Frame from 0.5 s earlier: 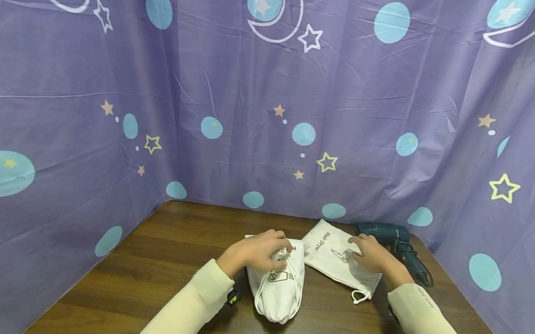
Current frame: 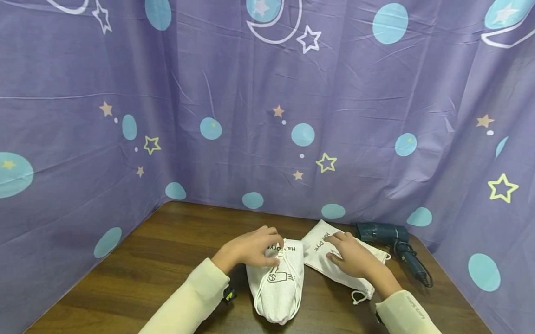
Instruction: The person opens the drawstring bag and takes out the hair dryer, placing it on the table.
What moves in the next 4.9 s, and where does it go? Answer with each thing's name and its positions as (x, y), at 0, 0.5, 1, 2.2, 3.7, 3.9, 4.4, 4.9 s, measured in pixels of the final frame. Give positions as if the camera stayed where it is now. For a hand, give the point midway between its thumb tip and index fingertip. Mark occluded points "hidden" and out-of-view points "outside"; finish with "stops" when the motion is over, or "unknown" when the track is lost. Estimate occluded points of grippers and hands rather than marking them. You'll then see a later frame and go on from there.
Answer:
white drawstring hair dryer bag: (278, 279) (277, 279) (277, 279) (274, 280) (273, 260) (272, 255) (278, 247) (279, 242)
left hand: (274, 256) (273, 257) (273, 257) (273, 257) (265, 242) (264, 242) (266, 244) (268, 236)
right hand: (320, 248) (297, 255) (284, 265) (270, 299) (271, 267) (270, 262) (273, 242) (274, 233)

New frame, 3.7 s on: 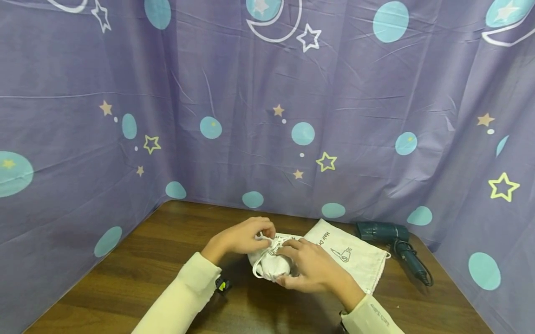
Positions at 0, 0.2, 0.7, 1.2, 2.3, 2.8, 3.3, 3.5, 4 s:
white drawstring hair dryer bag: (273, 259) (273, 254) (279, 247) (279, 242) stops
left hand: (265, 241) (264, 242) (267, 243) (268, 236) (269, 228) (265, 223) (267, 222) (266, 223) (260, 220)
right hand: (271, 267) (271, 261) (274, 241) (274, 232) (280, 229) (281, 225) (281, 225) (281, 225) (287, 225)

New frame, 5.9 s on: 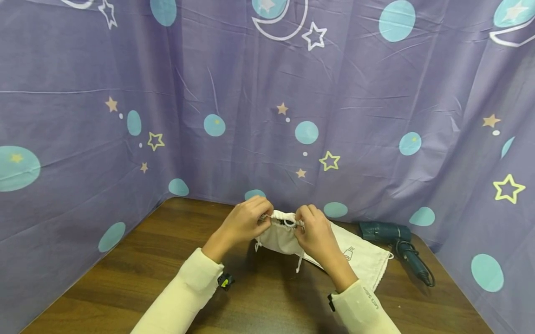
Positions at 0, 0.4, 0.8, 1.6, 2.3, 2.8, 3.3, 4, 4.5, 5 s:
white drawstring hair dryer bag: (281, 237) (281, 236) (282, 235) (281, 237) (281, 235) (281, 237) (281, 238) (279, 238) (279, 244) (280, 252)
white hair dryer with black cord: hidden hidden hidden hidden hidden hidden (287, 229) (284, 243) (283, 262) (283, 274)
left hand: (261, 216) (258, 216) (254, 216) (252, 219) (245, 218) (245, 219) (245, 222) (245, 232) (248, 249) (252, 259)
right hand: (294, 223) (297, 223) (300, 222) (303, 224) (305, 227) (307, 227) (307, 231) (303, 240) (299, 250) (301, 257)

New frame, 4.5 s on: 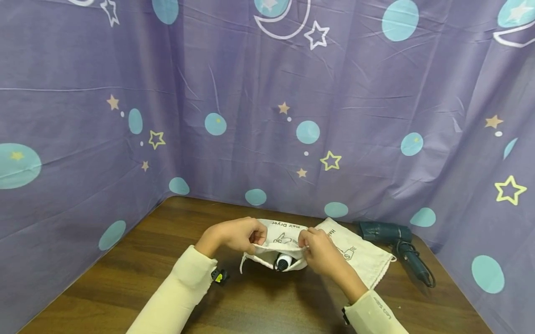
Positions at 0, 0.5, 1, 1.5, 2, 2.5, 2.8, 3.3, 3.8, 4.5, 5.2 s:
white drawstring hair dryer bag: (280, 243) (280, 251) (281, 252) (279, 253) (281, 251) (280, 250) (280, 250) (278, 253) stops
white hair dryer with black cord: (283, 262) (284, 274) (282, 276) (282, 276) hidden hidden hidden hidden hidden (290, 272) (295, 268)
left hand: (248, 248) (252, 259) (251, 261) (252, 260) (253, 254) (253, 253) (253, 253) (256, 250) (250, 234) (243, 238) (236, 237)
right hand: (300, 250) (301, 257) (297, 262) (276, 272) (269, 279) (271, 269) (269, 269) (273, 272) (279, 275) (282, 272) (293, 271)

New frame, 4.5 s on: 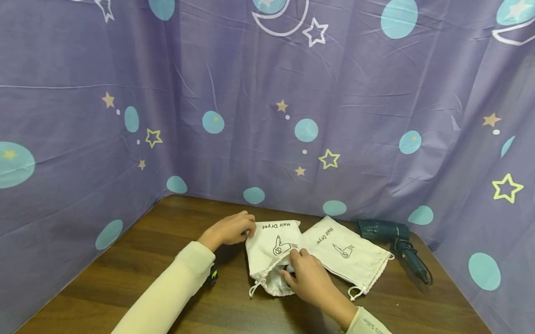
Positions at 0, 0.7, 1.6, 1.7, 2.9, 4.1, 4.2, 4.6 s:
white hair dryer with black cord: (288, 271) (294, 267) (300, 260) (300, 260) (307, 256) stops
left hand: (241, 237) (234, 235) (231, 243) stops
right hand: (281, 271) (291, 269) (293, 261) (294, 260) (309, 259) stops

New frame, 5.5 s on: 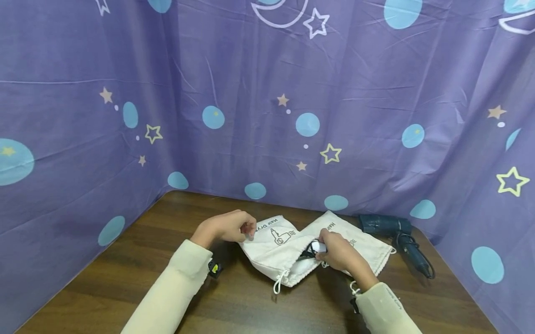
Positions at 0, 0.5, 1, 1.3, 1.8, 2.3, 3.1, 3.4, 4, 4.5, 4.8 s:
white drawstring hair dryer bag: (278, 249) (278, 249) (279, 250) (280, 250) (280, 251) (280, 250) (276, 247) (276, 248) (273, 248) (265, 246) (266, 246)
left hand: (239, 236) (269, 222) (274, 220) (274, 219) (269, 218) (270, 218) (259, 219) (270, 221) (266, 222) (254, 221) (256, 221)

